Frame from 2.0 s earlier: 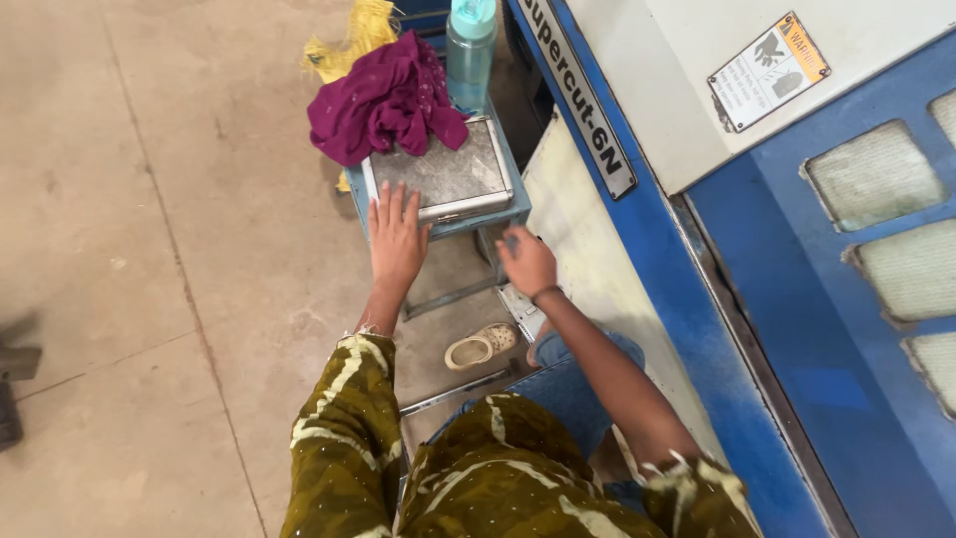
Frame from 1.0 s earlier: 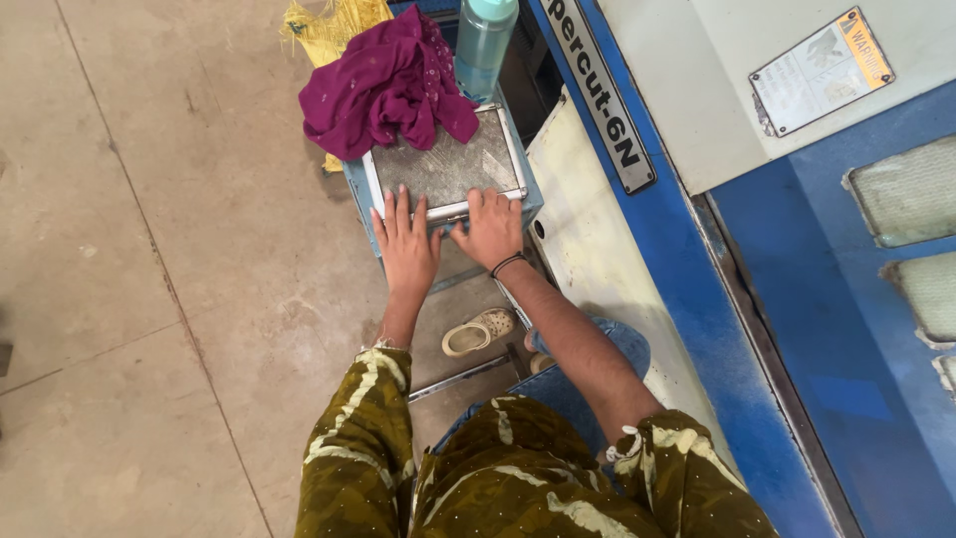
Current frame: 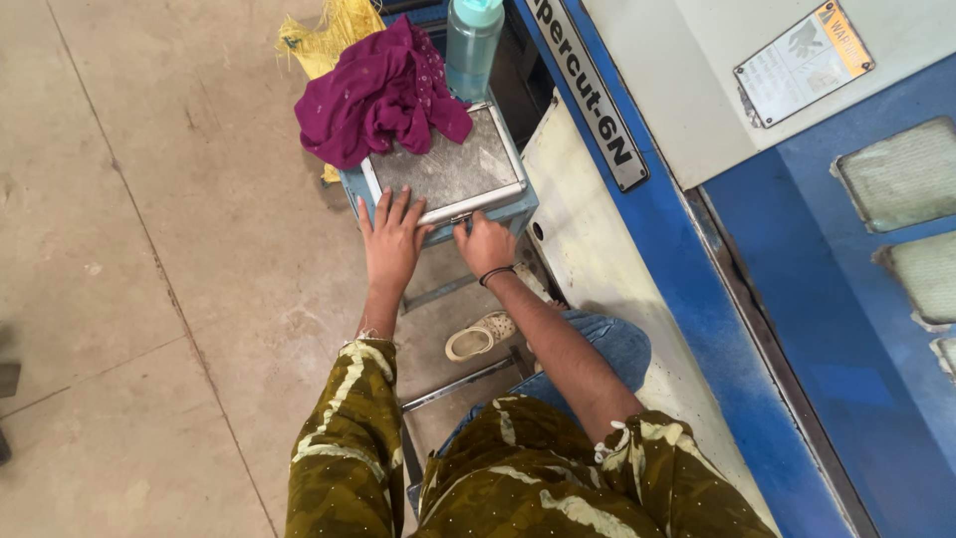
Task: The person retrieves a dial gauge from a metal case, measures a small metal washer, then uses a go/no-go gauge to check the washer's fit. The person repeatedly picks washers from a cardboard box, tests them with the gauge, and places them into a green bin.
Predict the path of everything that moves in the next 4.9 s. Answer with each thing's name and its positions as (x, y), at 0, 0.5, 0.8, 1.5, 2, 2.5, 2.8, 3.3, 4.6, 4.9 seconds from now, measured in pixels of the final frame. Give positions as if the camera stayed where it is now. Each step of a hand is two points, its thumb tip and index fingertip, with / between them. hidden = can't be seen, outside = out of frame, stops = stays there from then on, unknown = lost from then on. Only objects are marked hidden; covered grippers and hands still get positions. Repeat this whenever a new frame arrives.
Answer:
silver metal case with hinged lid: (445, 164) (444, 156) (440, 154) (448, 149) (440, 171) (401, 207) stops
dial caliper gauge: hidden (458, 171) (458, 171) (457, 181) (510, 257) (641, 461) (657, 523) outside (637, 525) (641, 524)
left hand: (431, 227)/(420, 199) (416, 179)/(363, 145) (407, 168)/(365, 152) (420, 177)/(377, 162) (410, 204)/(369, 186) (529, 327)/(518, 293) (673, 460)/(661, 500) outside (667, 491)/(664, 514) (678, 494)/(672, 501)
right hand: (461, 222)/(473, 225) (461, 227)/(472, 225) (461, 221)/(471, 225) (462, 197)/(471, 167) (504, 276)/(521, 224) (613, 474)/(658, 434) outside/(710, 519) outside (661, 531)/(680, 523) (648, 525)/(638, 505)

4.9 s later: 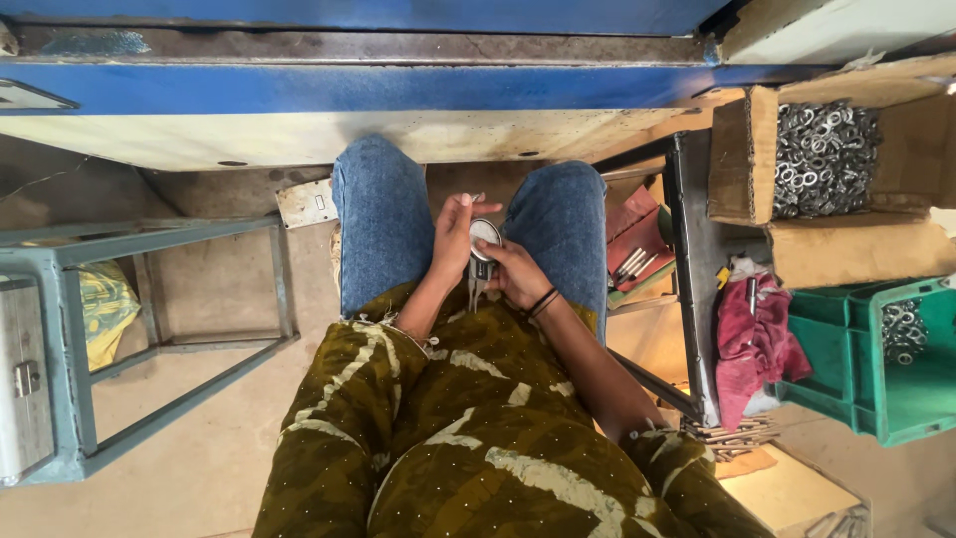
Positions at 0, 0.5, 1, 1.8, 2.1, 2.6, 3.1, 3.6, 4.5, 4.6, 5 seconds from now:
dial caliper gauge: (482, 244) (547, 211) (593, 217) (600, 224) (598, 221) (596, 224) (599, 224) (599, 224) (599, 228) (599, 228) (595, 235)
small metal washer: (474, 197) (476, 213) (492, 240) (478, 237) (490, 241) (496, 248) (507, 257) (505, 256) (501, 252) (501, 252) (502, 265)
left hand: (465, 196)/(480, 199) (469, 203)/(479, 215) (480, 232)/(508, 234) (463, 230)/(492, 230) (478, 239)/(501, 231) (491, 250)/(504, 240) (503, 266)/(511, 247) (502, 264)/(510, 245) (497, 257)/(507, 244) (498, 260)/(507, 242) (507, 277)/(508, 251)
right hand: (482, 240)/(474, 232) (553, 204)/(540, 198) (640, 202)/(586, 192) (601, 257)/(629, 182) (612, 242)/(625, 184) (596, 246)/(633, 193) (594, 246)/(642, 194) (591, 251)/(644, 193) (578, 263)/(647, 193) (595, 260)/(645, 192) (669, 238)/(621, 190)

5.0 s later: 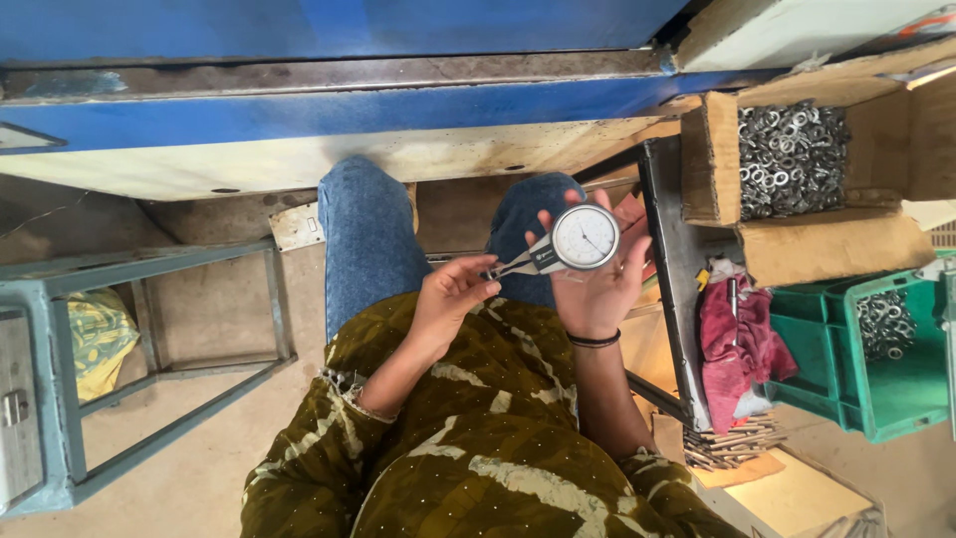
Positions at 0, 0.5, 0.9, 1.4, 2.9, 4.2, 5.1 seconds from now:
right hand: (649, 239)/(599, 194) (630, 228)/(588, 195) stops

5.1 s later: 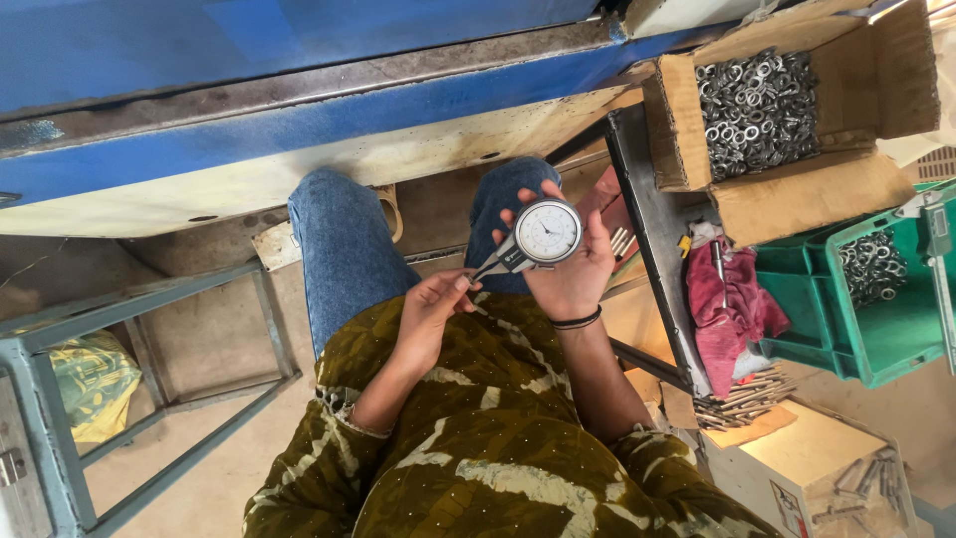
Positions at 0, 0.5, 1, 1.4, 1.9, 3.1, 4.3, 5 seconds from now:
dial caliper gauge: (541, 235) (540, 234) (542, 235) (543, 235) (545, 235) (607, 226) (779, 322) (646, 239)
small metal washer: (471, 279) (470, 279) (471, 279) (470, 278) (473, 278) (515, 263) (656, 304) hidden
left hand: (465, 283)/(474, 273) (462, 279)/(475, 273) (466, 284)/(473, 271) (471, 287)/(473, 268) (467, 283)/(476, 272) (508, 265)/(519, 256) (654, 311)/(657, 299) (504, 246)/(518, 256)

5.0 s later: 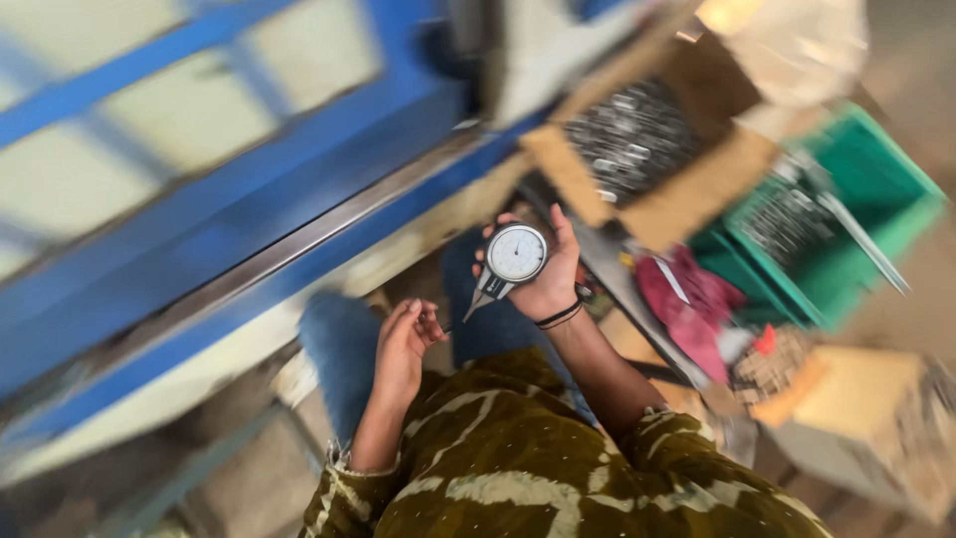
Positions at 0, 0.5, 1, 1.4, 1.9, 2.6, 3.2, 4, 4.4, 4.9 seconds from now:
dial caliper gauge: (511, 259) outside outside outside outside outside outside outside outside outside
left hand: (412, 306)/(429, 310) (209, 457)/(212, 437) (242, 495)/(275, 486) outside outside outside (202, 506)/(220, 493) outside outside (161, 339)/(239, 300)
right hand: (557, 207)/(504, 220) (176, 376)/(162, 421) (221, 482)/(221, 478) (259, 459)/(254, 454) (246, 449)/(245, 443) (235, 456)/(236, 451) (180, 494)/(178, 484) (264, 374)/(263, 389) (303, 351)/(295, 367) (336, 309)/(315, 320)

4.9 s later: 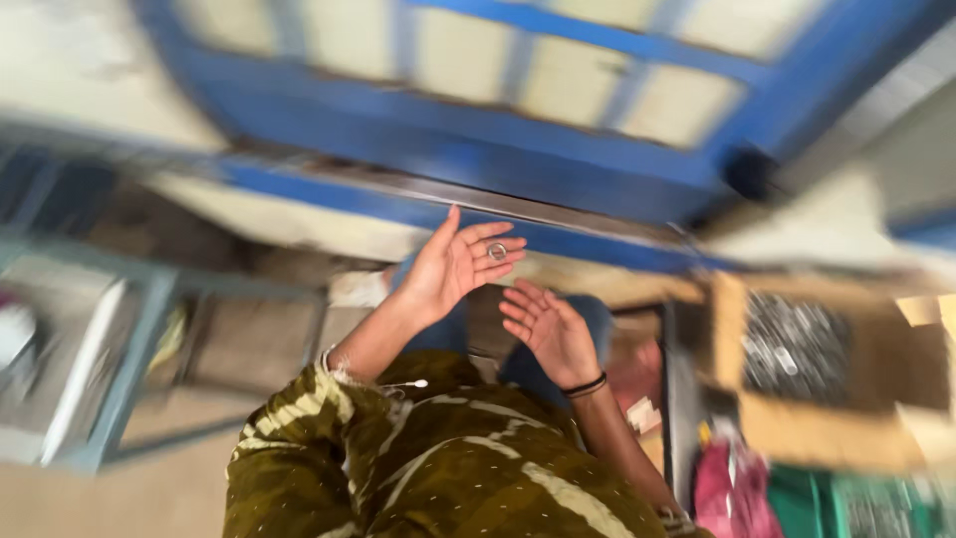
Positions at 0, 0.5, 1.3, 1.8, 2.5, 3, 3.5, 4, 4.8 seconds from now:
small metal washer: (496, 251) (603, 319) (778, 430) hidden hidden hidden hidden hidden hidden
small metal washer: hidden hidden hidden hidden hidden (810, 338) (771, 224) (583, 119) outside
blue sliding machine door with windows: (485, 82) (485, 82) (485, 82) (485, 82) (485, 82) (653, 33) outside outside outside
left hand: (452, 211)/(509, 231) (733, 401)/(738, 397) (779, 423)/(785, 420) (786, 401)/(785, 392) (784, 330)/(786, 315) (943, 148)/(919, 95) (857, 122)/(823, 130) outside outside
right hand: (551, 295)/(518, 285) (693, 403)/(696, 379) (737, 454)/(748, 437) (917, 513)/(949, 514) (758, 355)/(747, 345) (823, 352)/(822, 336) (783, 226)/(790, 212) (602, 115)/(597, 102) outside

